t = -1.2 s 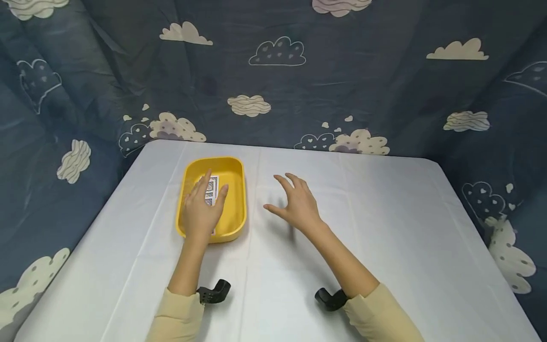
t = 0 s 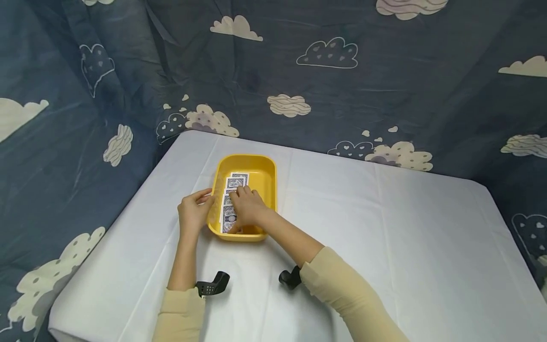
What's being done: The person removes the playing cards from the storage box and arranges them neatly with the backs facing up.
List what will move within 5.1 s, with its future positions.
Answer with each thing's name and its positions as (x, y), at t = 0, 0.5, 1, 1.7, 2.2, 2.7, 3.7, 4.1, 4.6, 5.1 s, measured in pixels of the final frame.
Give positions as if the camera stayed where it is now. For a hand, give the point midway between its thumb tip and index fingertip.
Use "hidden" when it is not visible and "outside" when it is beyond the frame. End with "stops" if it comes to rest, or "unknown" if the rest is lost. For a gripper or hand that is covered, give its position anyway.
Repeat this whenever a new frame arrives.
blue-backed playing card: (230, 219) (231, 219) (253, 194) (318, 207) stops
blue-backed playing card: (228, 201) (228, 201) (228, 201) (228, 201) (228, 201) (228, 201) (232, 210) (234, 197) (281, 184) (353, 206)
left hand: (222, 192) (221, 193) (223, 194) (225, 201) stops
right hand: (238, 214) (237, 217) (260, 195) (325, 206) (322, 204) (312, 185) (236, 211) (237, 208) (286, 185) (354, 206)

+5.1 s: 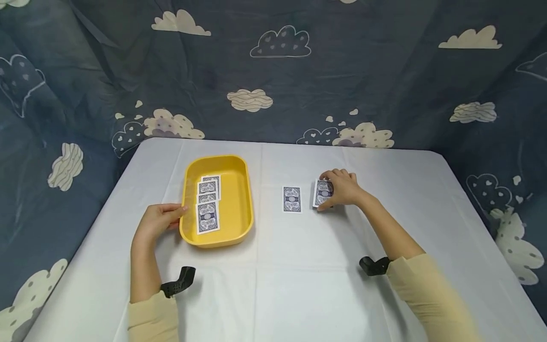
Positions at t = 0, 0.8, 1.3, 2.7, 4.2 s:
blue-backed playing card: (208, 217) (208, 217) (208, 217) (205, 217) (348, 185)
right hand: (326, 193) (318, 189) (282, 179) (212, 216) (351, 187)

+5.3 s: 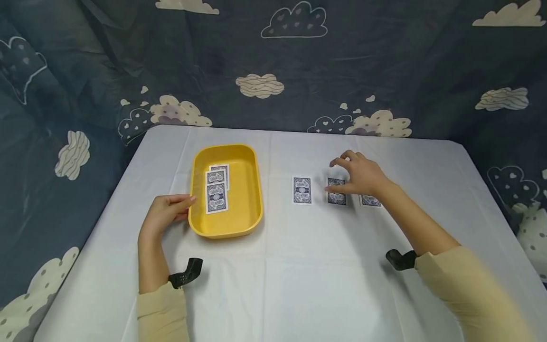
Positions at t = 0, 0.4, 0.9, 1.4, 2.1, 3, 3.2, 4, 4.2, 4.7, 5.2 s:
blue-backed playing card: (216, 197) (216, 197) (216, 197) (211, 197) (211, 191) (288, 163) (310, 165) (393, 181) (403, 190) (403, 195) (401, 194)
right hand: (335, 178) (281, 165) (223, 183) (219, 196) (220, 190) (295, 163) (316, 165) (395, 181) (406, 190) (404, 195) (403, 195)

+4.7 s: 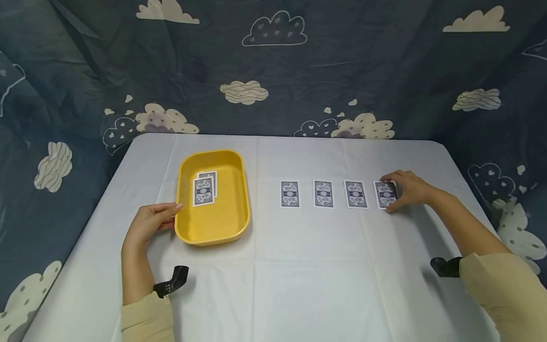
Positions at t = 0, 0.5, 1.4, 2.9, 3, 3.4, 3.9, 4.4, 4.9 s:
blue-backed playing card: (203, 191) (203, 191) (203, 191) (200, 190) (200, 189) (203, 192) (202, 183) (242, 165) (288, 172)
right hand: (388, 195) (387, 195) (324, 168) (206, 189) (207, 189) (206, 193) (207, 185) (246, 166) (289, 174)

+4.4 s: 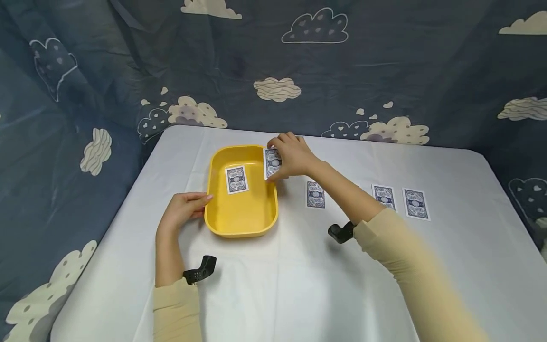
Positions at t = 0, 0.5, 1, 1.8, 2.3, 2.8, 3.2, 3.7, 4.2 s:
blue-backed playing card: (273, 163) (319, 174) (355, 189) (433, 198) (455, 204) (453, 205) (453, 206) (451, 205) (452, 210)
right hand: (276, 165) (319, 175) (354, 189) (429, 198) (452, 205) (448, 206) (448, 207) (446, 205) (409, 180)

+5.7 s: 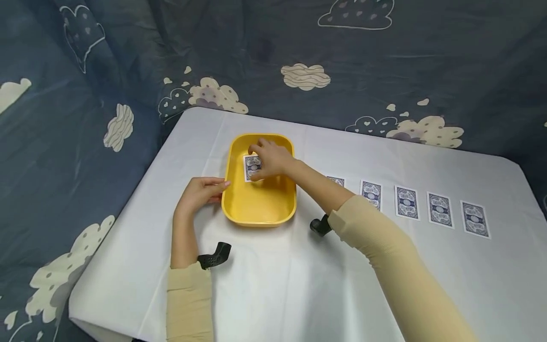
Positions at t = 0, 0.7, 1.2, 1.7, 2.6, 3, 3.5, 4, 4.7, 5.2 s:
blue-backed playing card: (253, 168) (253, 168) (253, 171) (253, 166) (346, 165) (396, 181) (459, 196) (517, 208) (517, 223) (516, 223)
right hand: (258, 167) (256, 170) (258, 171) (258, 166) (351, 167) (400, 182) (462, 198) (517, 210) (516, 225) (515, 223)

